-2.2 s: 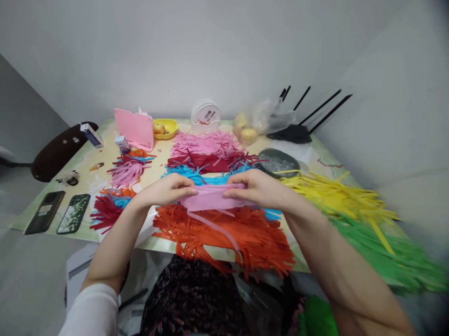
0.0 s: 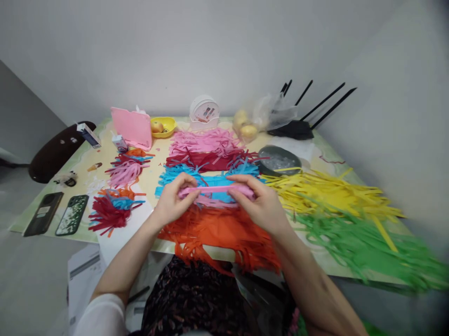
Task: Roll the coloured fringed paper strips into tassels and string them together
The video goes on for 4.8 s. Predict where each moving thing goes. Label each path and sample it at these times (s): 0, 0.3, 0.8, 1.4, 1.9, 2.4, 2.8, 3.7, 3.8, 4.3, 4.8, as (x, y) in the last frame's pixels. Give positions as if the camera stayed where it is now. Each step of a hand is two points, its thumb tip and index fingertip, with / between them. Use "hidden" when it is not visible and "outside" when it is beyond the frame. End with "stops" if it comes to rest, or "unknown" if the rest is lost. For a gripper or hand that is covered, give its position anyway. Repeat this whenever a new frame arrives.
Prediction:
pink fringed paper strip: (214, 191) (214, 191) (213, 192) (215, 205) (210, 203) (219, 186) (208, 186) (215, 194) (212, 200) (203, 216) (202, 219)
left hand: (200, 191)/(197, 189) (201, 190)/(199, 192) (200, 193)/(204, 196) (207, 203)/(208, 206) (199, 201)/(208, 201) (216, 188)/(219, 186) (195, 172)/(197, 179) (214, 187)/(214, 189) (212, 191)/(213, 193) (208, 200)/(209, 203) (211, 204)/(205, 206)
right hand: (230, 190)/(227, 187) (228, 190)/(229, 191) (230, 191)/(229, 193) (235, 212)/(220, 207) (211, 209)/(207, 209) (216, 190)/(210, 187) (269, 148)/(268, 150) (218, 189)/(217, 188) (215, 192)/(214, 191) (210, 201)/(210, 199) (209, 202)/(210, 203)

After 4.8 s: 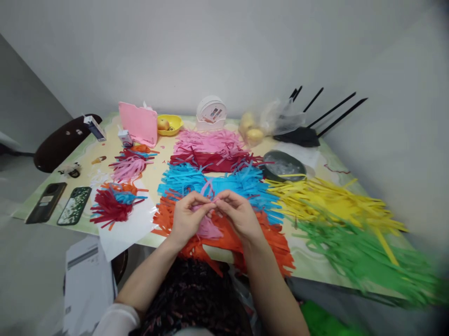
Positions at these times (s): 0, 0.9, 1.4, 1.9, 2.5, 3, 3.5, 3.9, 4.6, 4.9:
pink fringed paper strip: (208, 217) (203, 219) (91, 223) (111, 216) stops
yellow fringed paper strip: hidden hidden hidden hidden (349, 190) (350, 193) (352, 195) (350, 196) (341, 191) (326, 153)
left hand: (216, 203)/(209, 205) (210, 204)/(211, 203) (115, 210)/(120, 210) (183, 185)/(184, 179) (346, 199)/(345, 201) (338, 195)/(333, 198) (337, 203)/(330, 202) (348, 187)/(344, 188) (348, 167)/(353, 167) (301, 123)/(308, 119)
right hand: (215, 201)/(214, 203) (220, 198)/(222, 203) (239, 212)/(236, 204) (396, 215)/(382, 215) (354, 207)/(351, 202) (361, 207)/(352, 204) (375, 208)/(364, 205) (366, 202)/(368, 193) (360, 187)/(358, 181) (326, 191)/(330, 185)

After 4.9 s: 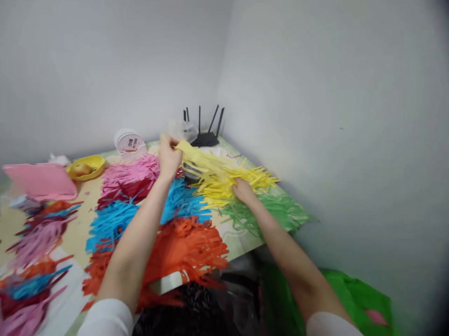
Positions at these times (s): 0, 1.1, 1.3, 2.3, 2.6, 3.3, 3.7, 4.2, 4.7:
yellow fringed paper strip: (205, 162) (132, 234) (134, 237) (132, 235) (132, 235) (128, 233) (125, 236) (131, 232) (131, 237)
left hand: (176, 149)/(179, 146) (108, 239)/(119, 225) (99, 249)/(114, 245) (120, 249)/(124, 229) (119, 246)/(109, 255) (105, 242)/(116, 238) (98, 249)/(102, 252) (110, 246)/(110, 233) (112, 244)/(115, 251)
right hand: (227, 184)/(229, 178) (142, 229)/(131, 226) (151, 230)/(139, 232) (139, 231)/(143, 231) (136, 236)/(147, 231) (133, 231)/(139, 229) (140, 232)/(137, 239) (141, 228)/(139, 222) (139, 234)/(140, 235)

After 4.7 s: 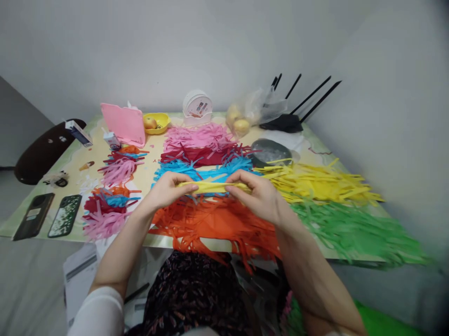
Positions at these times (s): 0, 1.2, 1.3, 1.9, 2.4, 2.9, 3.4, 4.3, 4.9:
yellow fringed paper strip: (211, 188) (215, 186) (214, 187) (213, 188) (219, 195) (208, 188) (208, 171) (199, 180) (199, 198)
left hand: (200, 187)/(197, 194) (203, 186)/(198, 187) (203, 185)/(196, 186) (197, 188)/(201, 191) (204, 191)/(205, 192) (199, 185)/(206, 184) (205, 169)/(208, 169) (203, 165)/(205, 164) (203, 183)/(204, 185)
right hand: (227, 187)/(226, 189) (228, 186)/(231, 188) (229, 185)/(230, 186) (234, 190)/(225, 193) (230, 195)/(217, 188) (208, 193)/(206, 191) (213, 173)/(208, 171) (268, 146)/(266, 146) (207, 182)/(204, 182)

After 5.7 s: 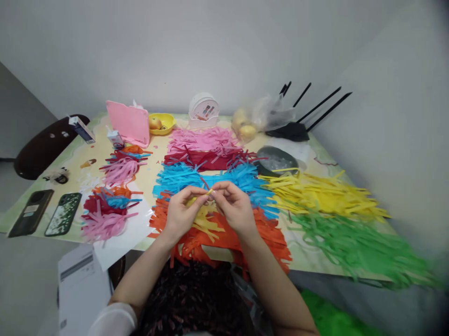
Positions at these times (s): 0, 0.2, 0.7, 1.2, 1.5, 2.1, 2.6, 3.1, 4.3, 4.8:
yellow fringed paper strip: (205, 214) (205, 216) (208, 218) (207, 215) (209, 214) (129, 181) (112, 170) (119, 169) stops
yellow fringed paper strip: hidden hidden hidden hidden hidden hidden hidden (324, 186) (337, 184) (355, 173)
left hand: (208, 196)/(207, 196) (210, 197)/(204, 198) (207, 199)/(209, 199) (209, 196)/(209, 194) (212, 196)/(207, 196) (118, 165)/(122, 166) (142, 165)/(138, 164) unknown
right hand: (210, 192)/(211, 192) (209, 195)/(209, 195) (210, 196)/(210, 194) (211, 197)/(210, 197) (216, 193)/(218, 197) (217, 200)/(215, 192) (253, 200)/(251, 194) (342, 193)/(342, 191) (345, 189)/(340, 190) unknown

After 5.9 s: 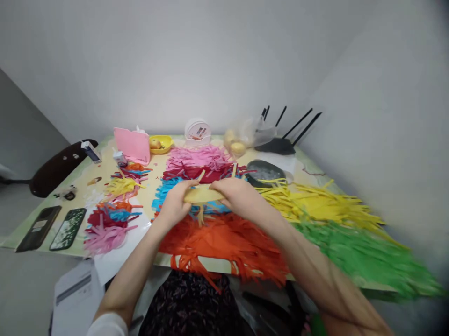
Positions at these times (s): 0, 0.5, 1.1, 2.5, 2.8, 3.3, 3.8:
yellow fringed paper strip: (203, 195) (203, 199) (205, 205) (206, 201) (210, 202) (212, 205) (210, 208)
left hand: (187, 201)/(198, 189) (183, 201)/(191, 200) (198, 207)/(192, 209) (192, 200)/(186, 203) (195, 200)/(197, 194) (200, 206)/(201, 205) (203, 208)/(199, 213)
right hand: (220, 194)/(212, 192) (226, 195)/(213, 198) (234, 204)/(215, 207) (224, 202)/(221, 209) (220, 210)/(217, 191) (232, 205)/(225, 212) (222, 209)/(218, 204)

